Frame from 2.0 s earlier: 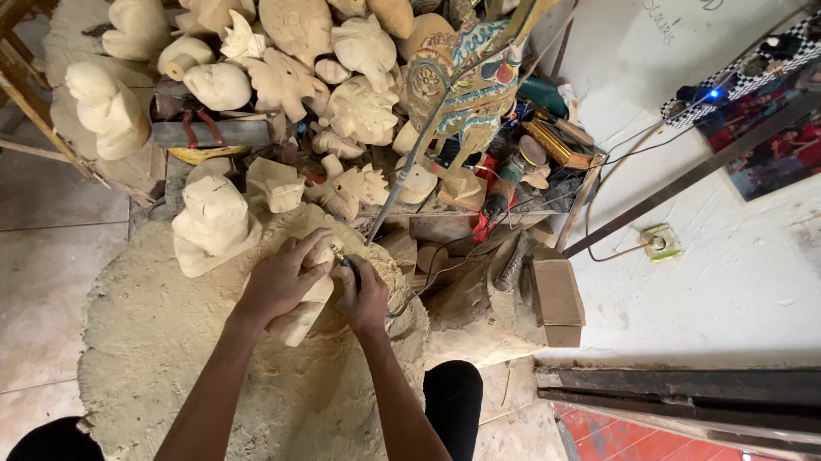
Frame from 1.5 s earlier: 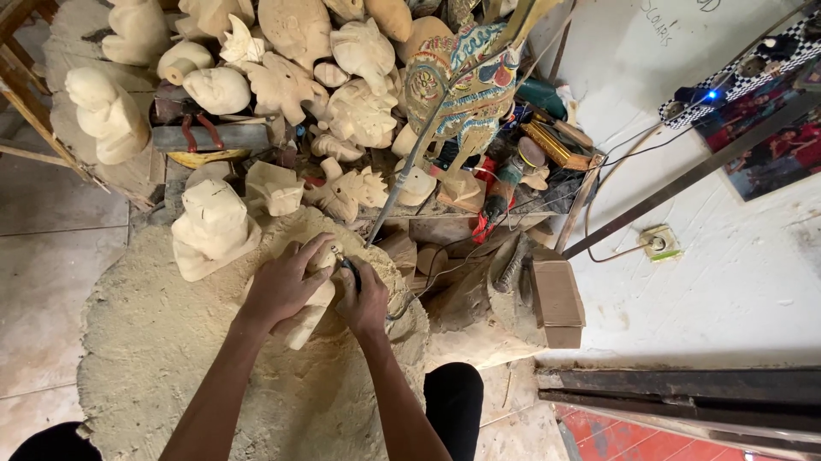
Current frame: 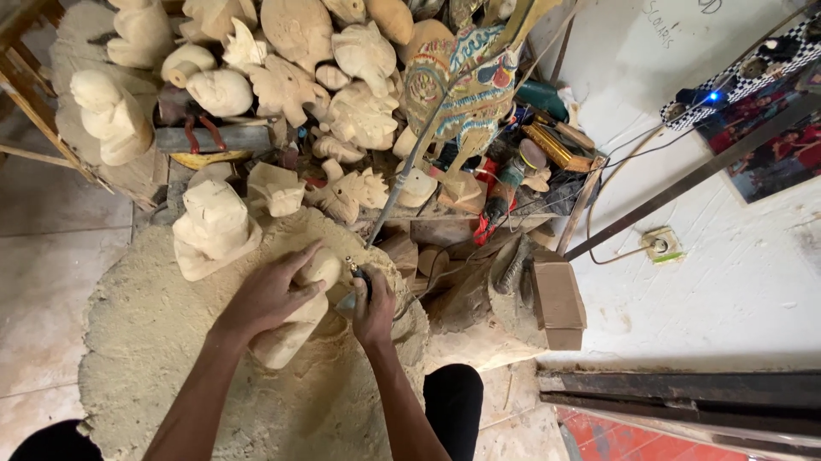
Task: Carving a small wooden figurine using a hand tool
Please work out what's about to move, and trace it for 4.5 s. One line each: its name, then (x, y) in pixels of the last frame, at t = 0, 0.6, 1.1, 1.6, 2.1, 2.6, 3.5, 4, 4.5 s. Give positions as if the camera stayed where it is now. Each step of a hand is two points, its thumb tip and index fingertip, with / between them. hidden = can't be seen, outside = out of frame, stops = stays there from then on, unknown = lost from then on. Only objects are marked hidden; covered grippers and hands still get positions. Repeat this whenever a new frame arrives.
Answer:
pale rough wooden figurine: (298, 310) (298, 303) (296, 299) (300, 304) (298, 303) (294, 303) (312, 297) stops
black pen-shaped rotary carving tool: (364, 280) (343, 277) (339, 279) (344, 278) (342, 277) (339, 281) (354, 280) stops
right hand: (362, 276)/(358, 269) (332, 279)/(331, 279) (332, 281)/(331, 281) (336, 278)/(334, 274) (335, 278)/(334, 274) (332, 283)/(331, 279) (345, 282)/(352, 273) stops

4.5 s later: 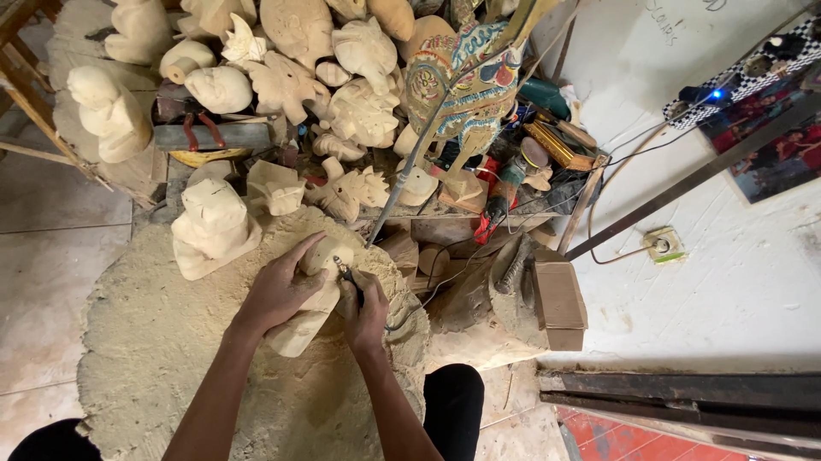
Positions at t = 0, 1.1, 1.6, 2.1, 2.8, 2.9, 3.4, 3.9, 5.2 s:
left hand: (327, 276)/(329, 233) (325, 278)/(325, 234) (327, 278)/(328, 231) (324, 279)/(326, 233) (324, 276)/(324, 231) (325, 277)/(323, 230) (324, 277)/(324, 230) (332, 298)/(329, 235) (334, 296)/(325, 237)

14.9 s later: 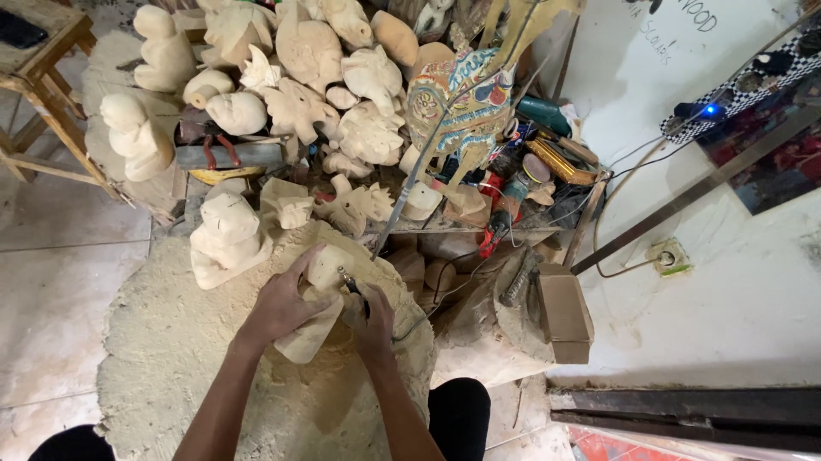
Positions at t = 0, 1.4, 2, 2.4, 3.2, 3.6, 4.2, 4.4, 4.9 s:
left hand: (338, 307)/(325, 242) (337, 304)/(323, 242) (337, 308)/(327, 247) (342, 307)/(330, 242) (336, 309)/(322, 246) (340, 298)/(320, 251) (340, 303)/(316, 249) (345, 304)/(327, 255) (346, 302)/(324, 263)

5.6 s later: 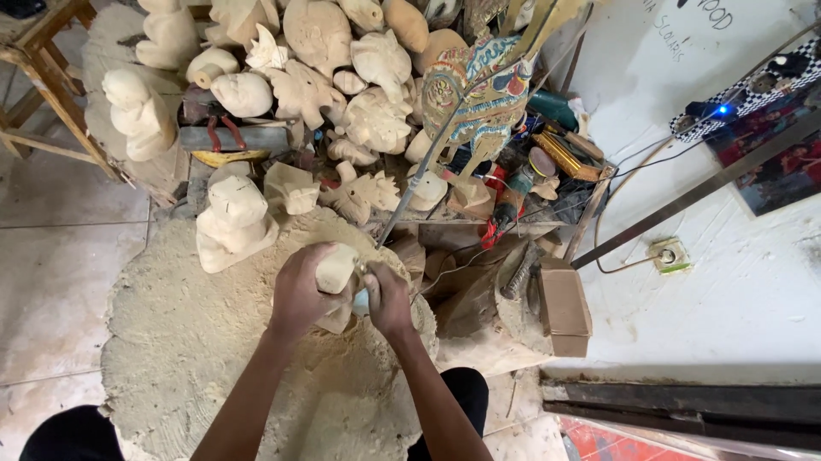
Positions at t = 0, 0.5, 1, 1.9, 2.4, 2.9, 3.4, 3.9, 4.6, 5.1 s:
pale rough wooden figurine: (335, 287) (337, 267) stops
black pen-shaped rotary carving tool: (369, 271) (381, 258) (380, 245) (376, 250) (377, 260) (374, 264) (374, 250) (371, 267) (373, 254) (370, 272)
left hand: (345, 282)/(333, 249) (360, 277)/(318, 224) (348, 274)/(332, 227) (348, 277)/(334, 229) (347, 275)/(333, 229) (348, 274)/(334, 228) (346, 274)/(332, 230) (334, 262)/(335, 228) stops
right hand: (365, 275)/(362, 269) (375, 257)/(373, 244) (376, 242)/(370, 230) (371, 248)/(363, 242) (372, 259)/(363, 253) (374, 267)/(361, 258) (370, 246)/(360, 237) (373, 269)/(359, 262) (373, 256)/(362, 247) (370, 276)/(357, 270)

